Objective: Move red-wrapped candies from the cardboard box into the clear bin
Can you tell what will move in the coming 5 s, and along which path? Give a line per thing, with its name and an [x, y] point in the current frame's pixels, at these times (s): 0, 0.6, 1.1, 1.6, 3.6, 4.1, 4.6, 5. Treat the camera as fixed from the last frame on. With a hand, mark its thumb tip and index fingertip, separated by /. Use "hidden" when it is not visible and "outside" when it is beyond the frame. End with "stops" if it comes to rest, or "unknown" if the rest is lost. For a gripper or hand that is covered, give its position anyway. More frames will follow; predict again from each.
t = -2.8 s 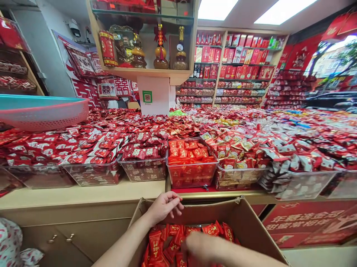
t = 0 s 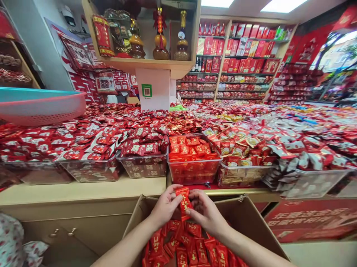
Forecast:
red-wrapped candy: [184, 202] [177, 196] hidden hidden hidden hidden hidden hidden
left hand: [182, 196]/[182, 187] [172, 187]/[175, 182] [173, 190]/[173, 189] [173, 191]/[174, 190] [173, 244]/[177, 247] unknown
right hand: [186, 207]/[188, 198] [189, 205]/[179, 196] [187, 135]/[188, 136] [189, 143]/[188, 143] unknown

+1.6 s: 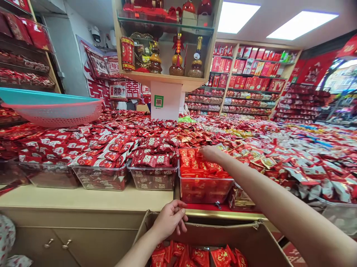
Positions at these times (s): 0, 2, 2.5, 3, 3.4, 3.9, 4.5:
red-wrapped candy: hidden hidden hidden hidden [205, 227] [203, 225] [196, 222]
left hand: [187, 209]/[186, 208] outside unknown

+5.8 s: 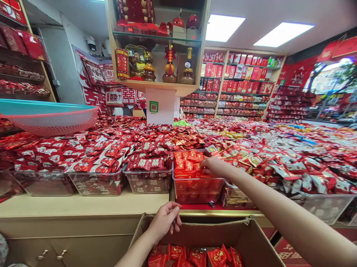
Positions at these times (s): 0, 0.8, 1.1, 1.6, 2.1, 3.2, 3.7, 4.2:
left hand: [180, 206]/[181, 208] [180, 206]/[180, 208] [180, 206]/[180, 208] [180, 206]/[181, 209] [180, 206]/[181, 209] [184, 217]/[185, 219] [197, 257]/[206, 260] [194, 242]/[196, 245]
right hand: [205, 170]/[203, 172] [203, 159]/[201, 160] [204, 157]/[201, 159] [203, 166]/[199, 168] [184, 164]/[179, 166] [189, 218]/[187, 223] unknown

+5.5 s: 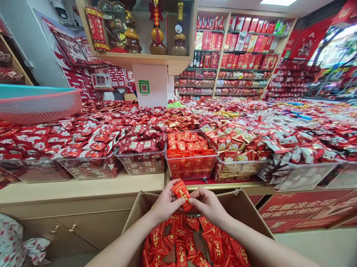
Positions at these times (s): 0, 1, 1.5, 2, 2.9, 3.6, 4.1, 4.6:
red-wrapped candy: [182, 195] [176, 141] hidden hidden hidden hidden hidden hidden
red-wrapped candy: hidden hidden hidden hidden hidden [188, 204] [182, 197] [184, 197]
left hand: [186, 197]/[181, 181] [171, 188]/[173, 186] [171, 188]/[173, 186] [173, 189]/[175, 187] [176, 190]/[177, 188] [187, 197]/[195, 195] [187, 204]/[188, 192] [183, 199]/[179, 178]
right hand: [189, 199]/[192, 200] [175, 142]/[176, 142] [176, 145]/[176, 145] [195, 248]/[200, 248] [211, 241]/[211, 241] [194, 197]/[194, 194] [194, 198]/[194, 195] [189, 202]/[190, 195]

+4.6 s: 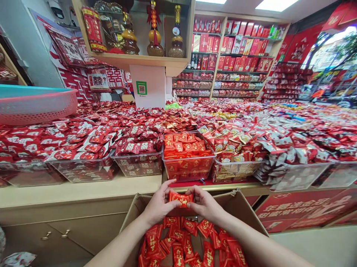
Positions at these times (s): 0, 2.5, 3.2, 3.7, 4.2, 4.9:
red-wrapped candy: hidden hidden [180, 196] [174, 197] [170, 198] hidden
left hand: [180, 201]/[176, 180] [167, 187]/[168, 185] [178, 192]/[181, 191] [177, 194]/[175, 182] [166, 184]/[168, 177] [158, 178]/[165, 180]
right hand: [186, 205]/[187, 197] [186, 256]/[182, 257] [185, 191]/[186, 191] [179, 215]/[178, 205] [181, 204]/[181, 205] [185, 148]/[184, 151]

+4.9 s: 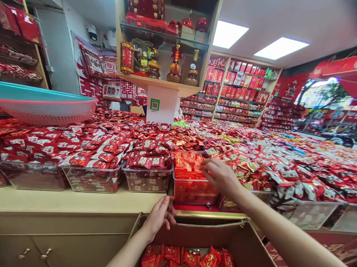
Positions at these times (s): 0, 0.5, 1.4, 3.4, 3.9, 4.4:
left hand: [169, 197]/[174, 199] [174, 202]/[175, 206] [177, 206]/[176, 205] [188, 227]/[190, 228] [191, 231]/[194, 232] [195, 234]/[200, 237]
right hand: [203, 169]/[200, 171] [208, 154]/[208, 156] unknown

